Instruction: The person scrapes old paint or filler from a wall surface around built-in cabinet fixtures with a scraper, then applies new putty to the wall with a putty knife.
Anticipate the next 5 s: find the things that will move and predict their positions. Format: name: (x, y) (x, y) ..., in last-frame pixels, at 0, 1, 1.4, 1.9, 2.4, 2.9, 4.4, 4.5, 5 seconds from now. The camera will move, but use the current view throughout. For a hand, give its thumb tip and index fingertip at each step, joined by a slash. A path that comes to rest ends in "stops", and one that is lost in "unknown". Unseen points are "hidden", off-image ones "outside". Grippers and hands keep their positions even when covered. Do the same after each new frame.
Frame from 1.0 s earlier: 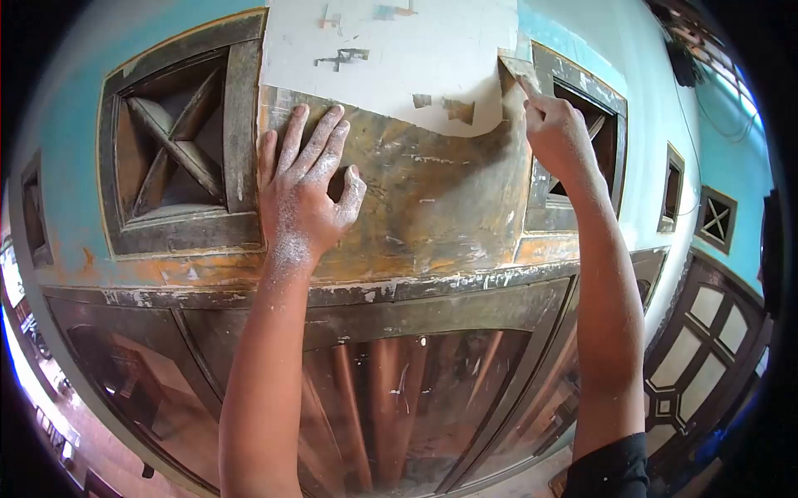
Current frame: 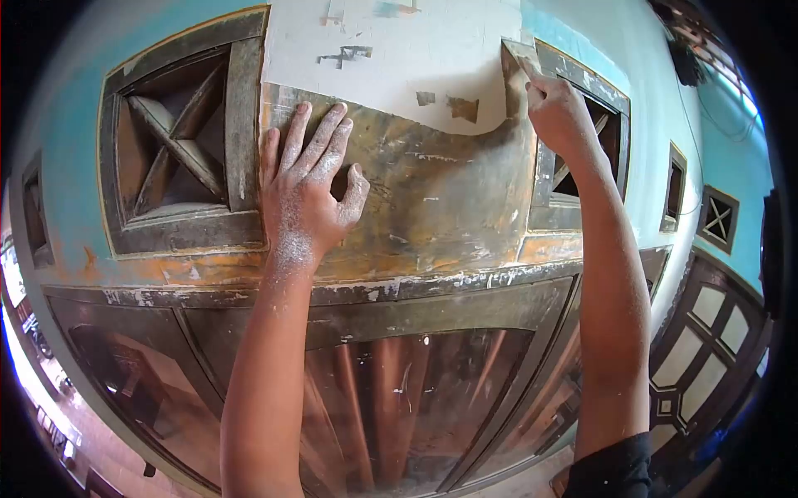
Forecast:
metal paint scraper: (526, 65) (525, 47) (526, 45) (524, 33) (522, 23) (524, 19) (517, 161) (518, 150) (517, 147)
right hand: (534, 89)/(530, 96) (528, 68)/(526, 73) (532, 63)/(527, 63) (527, 59)/(525, 65) (525, 48)/(520, 44) (530, 34)/(531, 36) (523, 198)/(516, 167) (524, 189)/(515, 153) (521, 181)/(515, 174)

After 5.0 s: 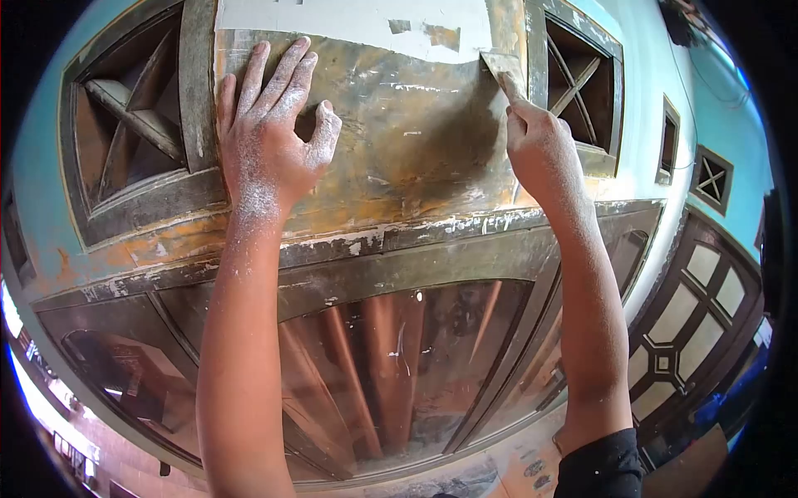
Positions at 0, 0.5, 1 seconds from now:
right hand: (514, 113)/(505, 108) (515, 111)/(504, 88) (512, 112)/(505, 82)

